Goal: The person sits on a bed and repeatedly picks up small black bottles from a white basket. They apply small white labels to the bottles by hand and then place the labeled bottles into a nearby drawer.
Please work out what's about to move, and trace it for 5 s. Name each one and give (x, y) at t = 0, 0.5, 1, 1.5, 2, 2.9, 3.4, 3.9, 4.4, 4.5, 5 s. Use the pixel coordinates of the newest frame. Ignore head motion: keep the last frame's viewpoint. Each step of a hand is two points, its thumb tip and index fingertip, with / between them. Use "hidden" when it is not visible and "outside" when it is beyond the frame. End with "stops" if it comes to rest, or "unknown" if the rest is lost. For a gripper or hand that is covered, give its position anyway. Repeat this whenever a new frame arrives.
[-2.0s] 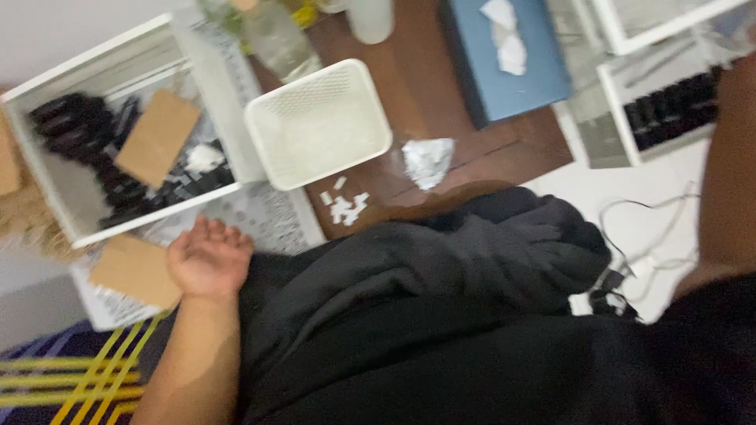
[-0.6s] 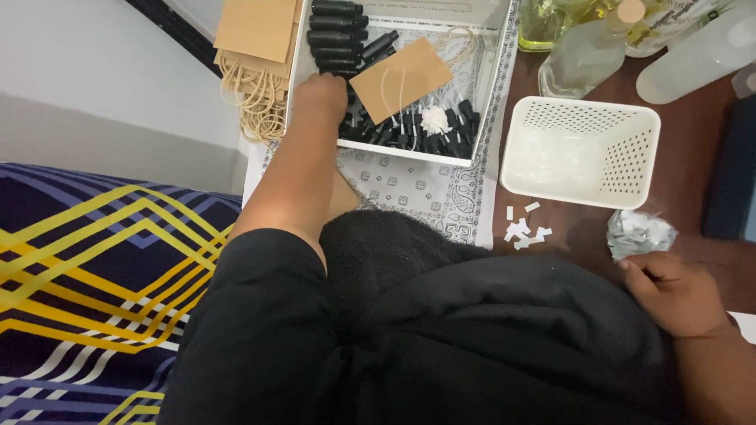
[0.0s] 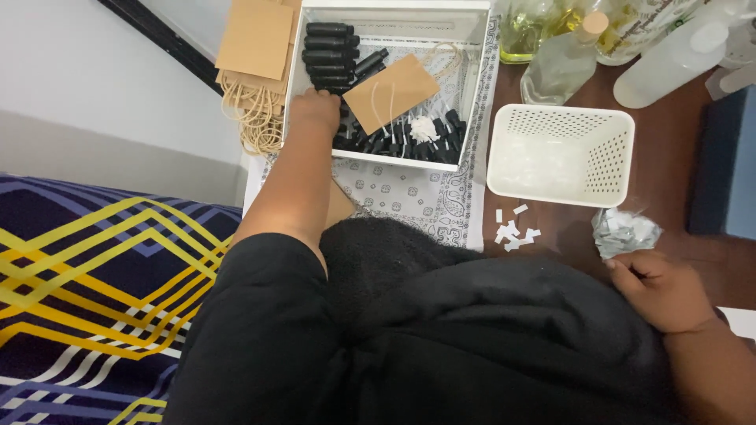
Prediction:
small black bottle: hidden (340, 95) (512, 316) (560, 384) (566, 370) outside hidden hidden hidden hidden hidden
left hand: (328, 127)/(333, 102) (331, 84)/(350, 78) (515, 350)/(529, 290) (553, 420)/(589, 396) (543, 373)/(563, 333) (390, 198)/(403, 195) (393, 198)/(404, 194) (386, 194)/(387, 194) (297, 137)/(310, 127) (300, 130)/(314, 122) (319, 132)/(327, 118)
right hand: (613, 266)/(611, 265) (617, 259)/(616, 257) (639, 351)/(609, 293) (577, 389)/(556, 363) (567, 383)/(561, 361) outside outside outside (606, 258)/(600, 257) (607, 251)/(601, 251) (612, 246)/(605, 248)

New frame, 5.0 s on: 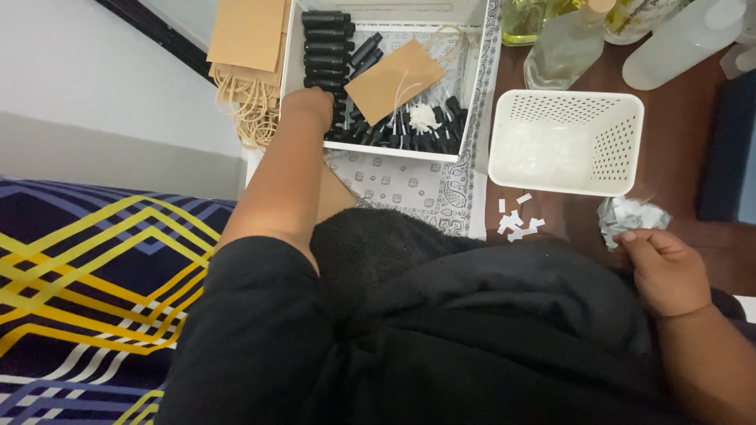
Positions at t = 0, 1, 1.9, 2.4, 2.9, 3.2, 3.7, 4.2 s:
small black bottle: hidden (426, 242) (432, 230) (433, 222) (429, 226) (422, 244) (463, 349) outside
small label with white lettering: hidden hidden hidden hidden hidden (655, 184) (612, 407) outside
left hand: (316, 121)/(325, 106) (426, 217)/(434, 218) (432, 216)/(443, 213) (433, 207)/(441, 205) (428, 210)/(437, 207) (438, 221)/(428, 235) (501, 334)/(487, 333) outside
right hand: (627, 235)/(619, 237) (691, 242)/(678, 247) (628, 200)/(636, 197) (626, 198)/(647, 194) (628, 195)/(628, 191) (656, 194)/(647, 196) (629, 415)/(623, 401) outside

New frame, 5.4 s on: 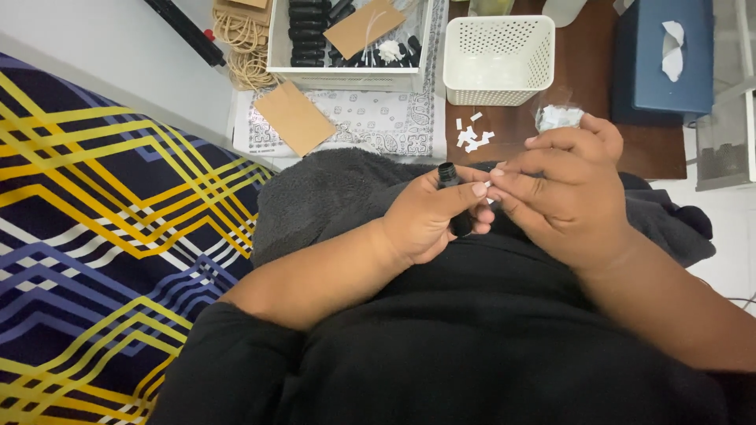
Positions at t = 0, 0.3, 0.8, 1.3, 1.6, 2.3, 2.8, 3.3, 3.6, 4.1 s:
small black bottle: (455, 198) (455, 198) (455, 196) (453, 192) (454, 191) (444, 126) (470, 112) (499, 133) (490, 152) (491, 163)
small label with white lettering: (489, 192) (489, 192) (489, 190) (488, 180) (488, 176) (525, 133) (544, 111) (550, 154) (536, 171) (520, 180)
left hand: (486, 185)/(493, 187) (487, 184)/(490, 189) (488, 181)/(489, 179) (486, 176)/(485, 176) (485, 173)/(486, 175) (465, 116)/(460, 124) (471, 100)/(480, 96) (495, 135)/(504, 100) (482, 158)/(497, 120) (489, 177)/(503, 135)
right hand: (490, 187)/(490, 181) (490, 185)/(490, 185) (490, 183)/(492, 184) (486, 192)/(496, 181) (487, 187)/(494, 182) (549, 120)/(556, 122) (555, 108)/(561, 113) (563, 158)/(566, 154) (552, 169)/(556, 169) (535, 178)/(542, 180)

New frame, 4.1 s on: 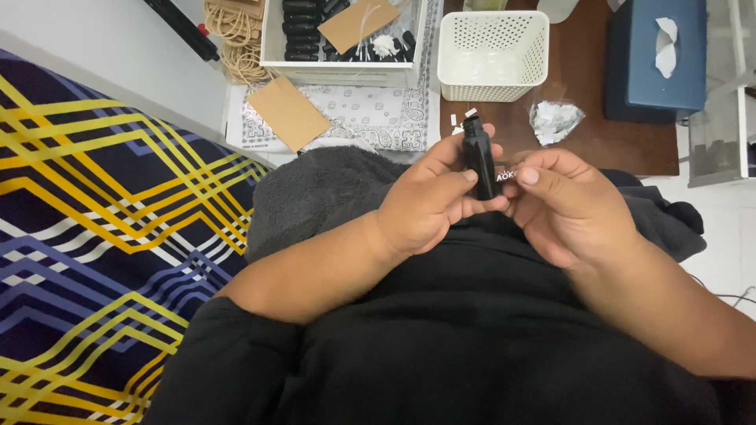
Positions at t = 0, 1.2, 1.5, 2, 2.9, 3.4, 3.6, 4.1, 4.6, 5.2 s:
small black bottle: (478, 159) (481, 157) (478, 157) (479, 160) (479, 161) (478, 162) (476, 162) (478, 161) (496, 168) outside
small label with white lettering: (506, 176) (493, 169) (491, 169) (487, 172) (483, 173) (483, 173) (483, 173) (482, 173) hidden hidden
left hand: (476, 173)/(490, 131) (486, 181)/(490, 134) (485, 179)/(487, 134) (482, 177)/(490, 135) (477, 173)/(498, 143) (482, 166)/(494, 136) (478, 162)/(494, 136) (474, 161)/(488, 125) (470, 183)/(496, 132) (380, 107)/(382, 103)
right hand: (521, 174)/(527, 175) (509, 164)/(510, 167) (506, 164)/(509, 167) (499, 165)/(504, 165) (497, 163)/(498, 170) (483, 167)/(478, 173) (483, 164)/(477, 172) (500, 152)/(480, 166) (498, 178)/(493, 165) (749, 149)/outside

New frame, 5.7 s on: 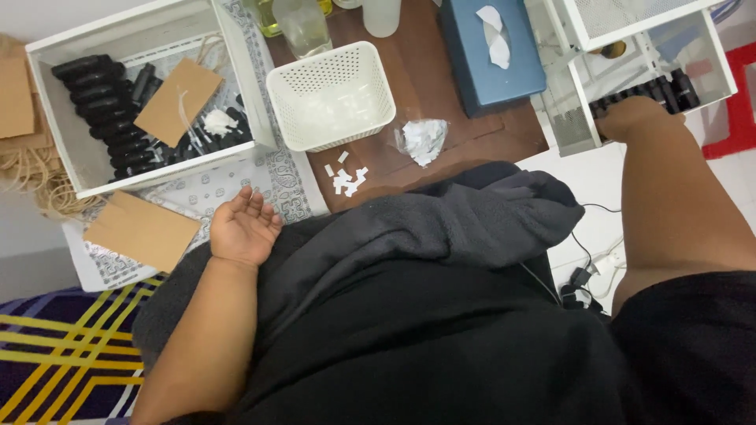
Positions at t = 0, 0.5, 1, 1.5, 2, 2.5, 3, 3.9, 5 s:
small black bottle: hidden hidden hidden hidden hidden hidden hidden (146, 293) (248, 279)
left hand: (243, 199)/(246, 191) (150, 193)/(154, 184) (125, 175)/(137, 159) (148, 178)/(132, 153) (146, 174)/(135, 154) (144, 176)/(136, 154) (132, 173)/(137, 155) (140, 269)/(134, 256) (230, 261)/(235, 263)
right hand: (595, 122)/(610, 119) (515, 112)/(519, 116) (443, 141)/(440, 134) (436, 142)/(436, 134) (432, 153)/(437, 140) (434, 152)/(438, 147) (438, 146)/(436, 138) (436, 134)/(438, 129) (430, 133)/(433, 131)

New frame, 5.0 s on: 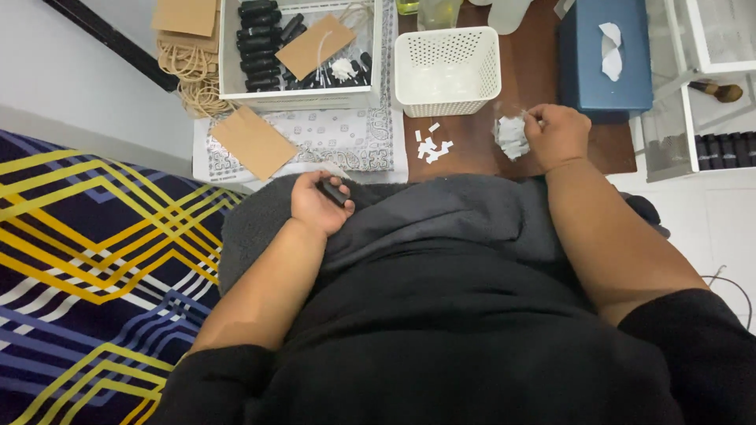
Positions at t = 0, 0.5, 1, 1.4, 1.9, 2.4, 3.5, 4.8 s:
small black bottle: (332, 192) (347, 177) (358, 179) (413, 209) (410, 231) (406, 227) (409, 228) (406, 214)
small white label: hidden hidden (528, 97) (477, 221) (454, 234) (451, 225) (449, 225) (444, 208)
left hand: (324, 171)/(326, 175) (338, 158)/(345, 159) (363, 157)/(360, 157) (442, 197)/(443, 184) (453, 241)/(457, 222) (448, 233)/(447, 224) (453, 239)/(447, 222) (442, 216)/(442, 215)
right hand: (526, 118)/(529, 117) (518, 116)/(516, 118) (522, 110)/(533, 96) (478, 222)/(481, 225) (451, 237)/(451, 240) (457, 231)/(464, 221) (462, 228)/(458, 212) (455, 206)/(454, 203)

